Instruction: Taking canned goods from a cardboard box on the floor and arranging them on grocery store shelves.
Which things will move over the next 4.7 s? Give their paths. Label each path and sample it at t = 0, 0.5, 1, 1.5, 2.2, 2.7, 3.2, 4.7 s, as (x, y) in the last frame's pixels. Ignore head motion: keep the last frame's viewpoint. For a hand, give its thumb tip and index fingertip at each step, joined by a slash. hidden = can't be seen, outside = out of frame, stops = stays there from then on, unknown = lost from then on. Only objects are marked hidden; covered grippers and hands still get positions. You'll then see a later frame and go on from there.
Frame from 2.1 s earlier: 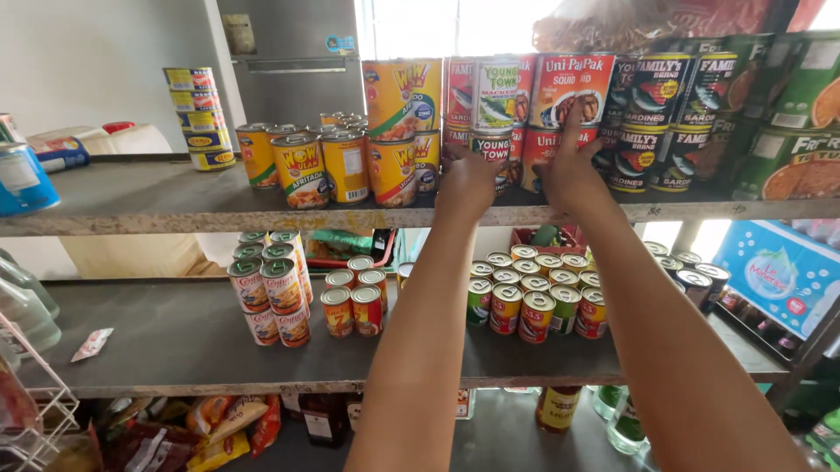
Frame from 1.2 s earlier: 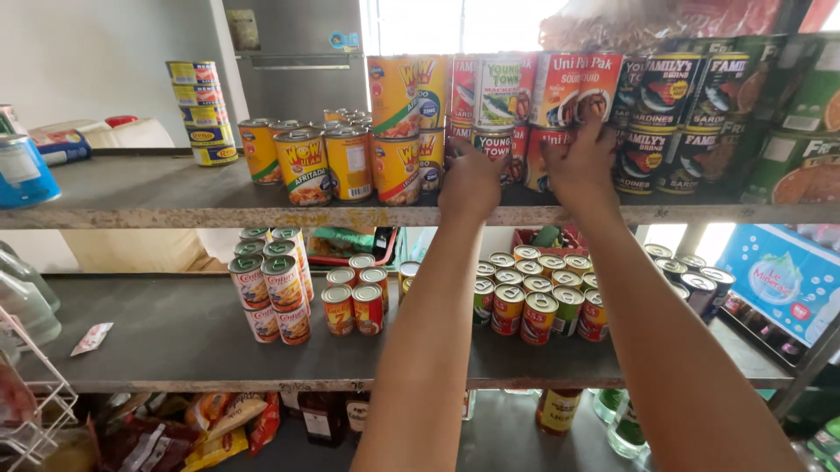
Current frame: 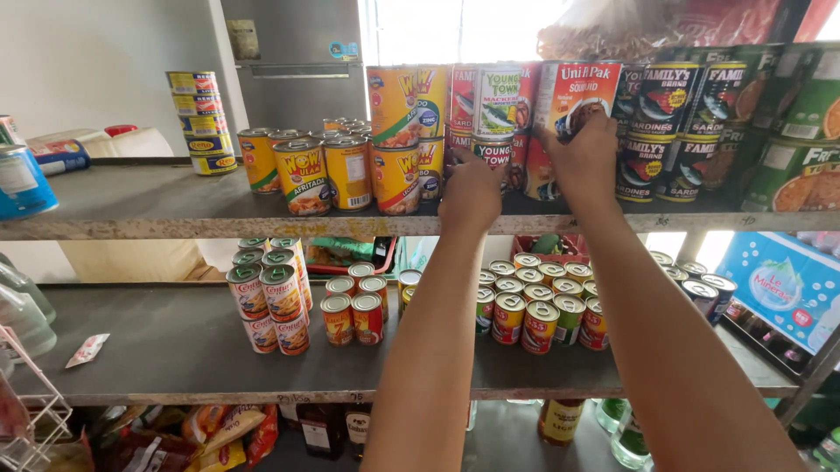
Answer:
left hand: (504, 165)/(449, 149) (504, 166)/(449, 149) (506, 164)/(469, 159) (511, 153)/(473, 137) outside outside outside outside
right hand: (540, 133)/(583, 119) (542, 130)/(586, 126) (543, 132)/(591, 129) (585, 133)/(625, 116) outside outside outside outside

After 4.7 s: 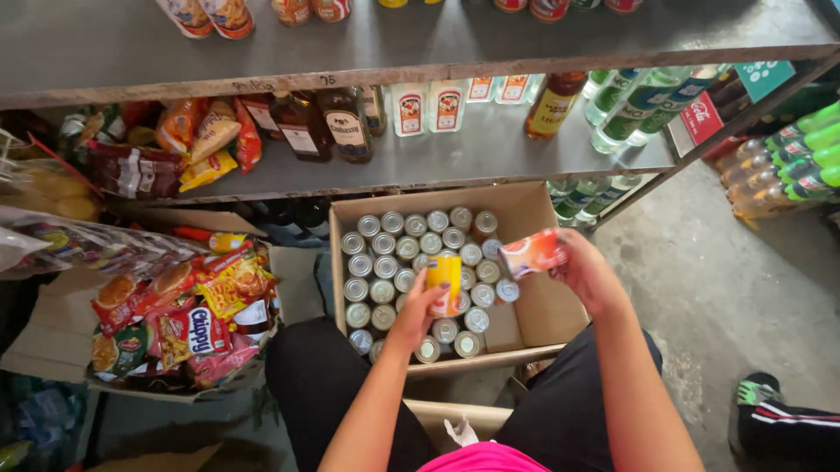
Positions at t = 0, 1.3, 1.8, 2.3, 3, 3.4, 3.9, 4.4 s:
red Uni-Pak squid can: (532, 253) (533, 306) (476, 326) (456, 321) (459, 309) (459, 310) (477, 304) (531, 358)
red Uni-Pak squid can: (507, 291) (507, 291) (507, 291) (511, 295) (500, 327) (503, 321) (547, 262) (617, 321)
yellow Argentina corned beef can: (444, 285) (435, 315) (437, 343) stops
left hand: (444, 287)/(442, 269) (441, 334)/(423, 307) (485, 327)/(475, 298) (456, 309)/(454, 293) (458, 295)/(457, 280) (458, 294)/(456, 278) (482, 289)/(479, 273) (555, 360)/(553, 298)
right hand: (566, 236)/(548, 234) (540, 291)/(539, 278) (508, 276)/(505, 272) (514, 310)/(518, 286) (496, 346)/(512, 313) (494, 341)/(514, 302) (569, 271)/(577, 237) (649, 276)/(626, 186)

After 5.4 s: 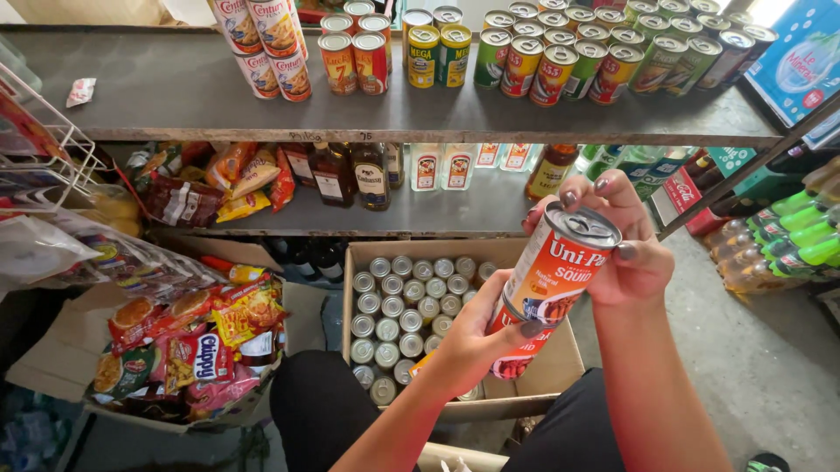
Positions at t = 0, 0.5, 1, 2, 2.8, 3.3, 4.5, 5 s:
red Uni-Pak squid can: (517, 338) (514, 322) (510, 297) outside outside outside outside outside
red Uni-Pak squid can: (560, 265) (561, 241) (560, 214) outside outside outside outside outside
left hand: (533, 327)/(533, 284) (531, 304)/(531, 259) (536, 285)/(528, 236) outside outside outside outside outside
right hand: (623, 252)/(601, 196) (622, 237)/(585, 142) (609, 228)/(571, 129) outside outside outside outside outside

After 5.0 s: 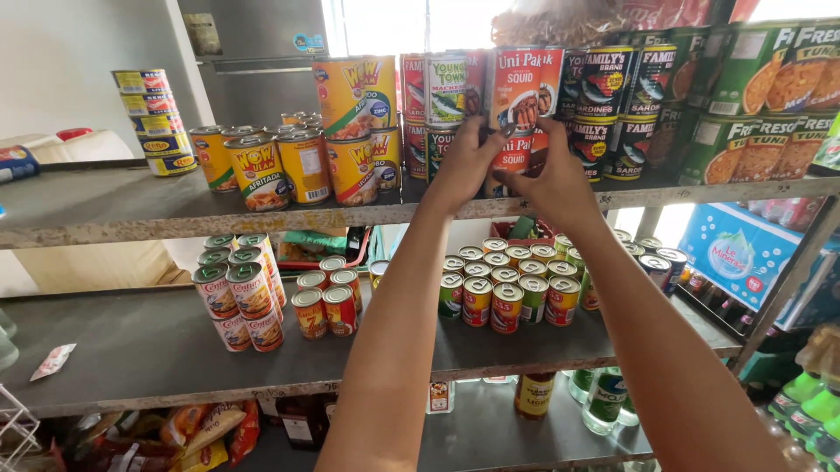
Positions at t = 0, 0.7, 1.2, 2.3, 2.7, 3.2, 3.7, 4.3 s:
red Uni-Pak squid can: (516, 163) (550, 160) stops
red Uni-Pak squid can: (525, 89) (560, 86) stops
left hand: (503, 133)/(493, 123) (520, 140)/(498, 124) (531, 158)/(514, 102) (532, 158)/(494, 105) (536, 168)/(494, 115) (542, 173)/(511, 106) (545, 171)/(534, 121) (536, 146)/(487, 94)
right hand: (498, 178)/(541, 123) (540, 170)/(574, 122) (549, 167)/(579, 119) (544, 162)/(571, 118) (553, 143)/(570, 129) (552, 150)/(592, 94) (553, 146)/(576, 110) (555, 148)/(579, 106)

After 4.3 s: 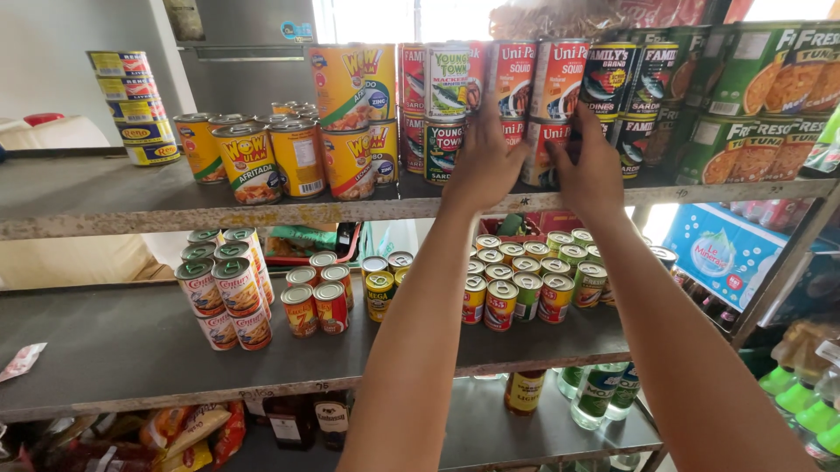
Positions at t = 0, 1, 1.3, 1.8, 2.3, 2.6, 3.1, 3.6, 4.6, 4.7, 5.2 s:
stacked pair of red Uni-Pak squid cans: (512, 110) (512, 110) (512, 110) (512, 110) (512, 110) (512, 110) (512, 110) (512, 110) (512, 110) (510, 92) (508, 92)
left hand: (534, 141)/(485, 86) (516, 106)/(466, 96) (519, 108)/(463, 91) (518, 108)/(462, 94) (519, 107)/(467, 96) (518, 108)/(473, 97) (518, 108)/(486, 106) (518, 108)/(481, 105) (521, 100)/(477, 83) (533, 95)/(505, 81) (545, 107)/(519, 97)
right hand: (552, 144)/(577, 101) (545, 135)/(586, 98) (547, 139)/(585, 102) (539, 130)/(574, 104) (542, 118)/(565, 115) (543, 118)/(566, 116) (544, 115)/(566, 109) (541, 112)/(569, 107) (536, 119)/(567, 115) (536, 123)/(568, 118) (557, 112)/(570, 112)

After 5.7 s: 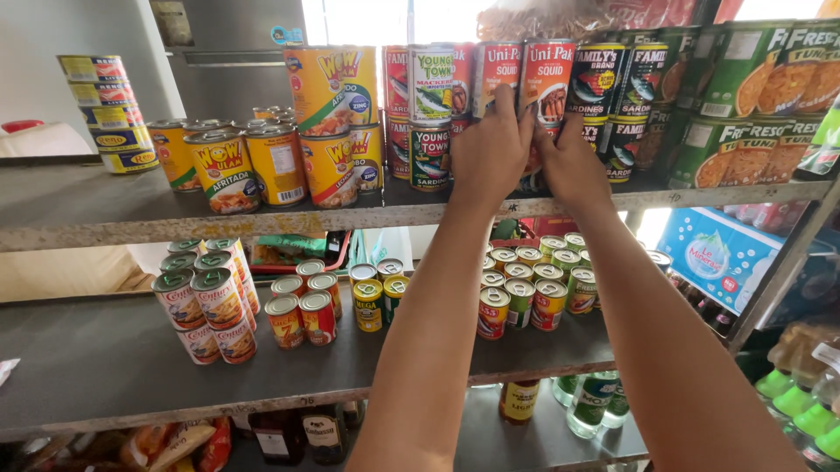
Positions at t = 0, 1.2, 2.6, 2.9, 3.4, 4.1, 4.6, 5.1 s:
yellow Argentina corned beef can: hidden outside outside outside outside outside outside (317, 467)
yellow Argentina corned beef can: hidden outside outside outside outside outside outside (415, 375)
left hand: (533, 106)/(510, 100) outside outside outside outside outside outside (333, 460)/(310, 422)
right hand: (539, 125)/(559, 122) outside outside outside outside outside outside (415, 381)/(426, 333)

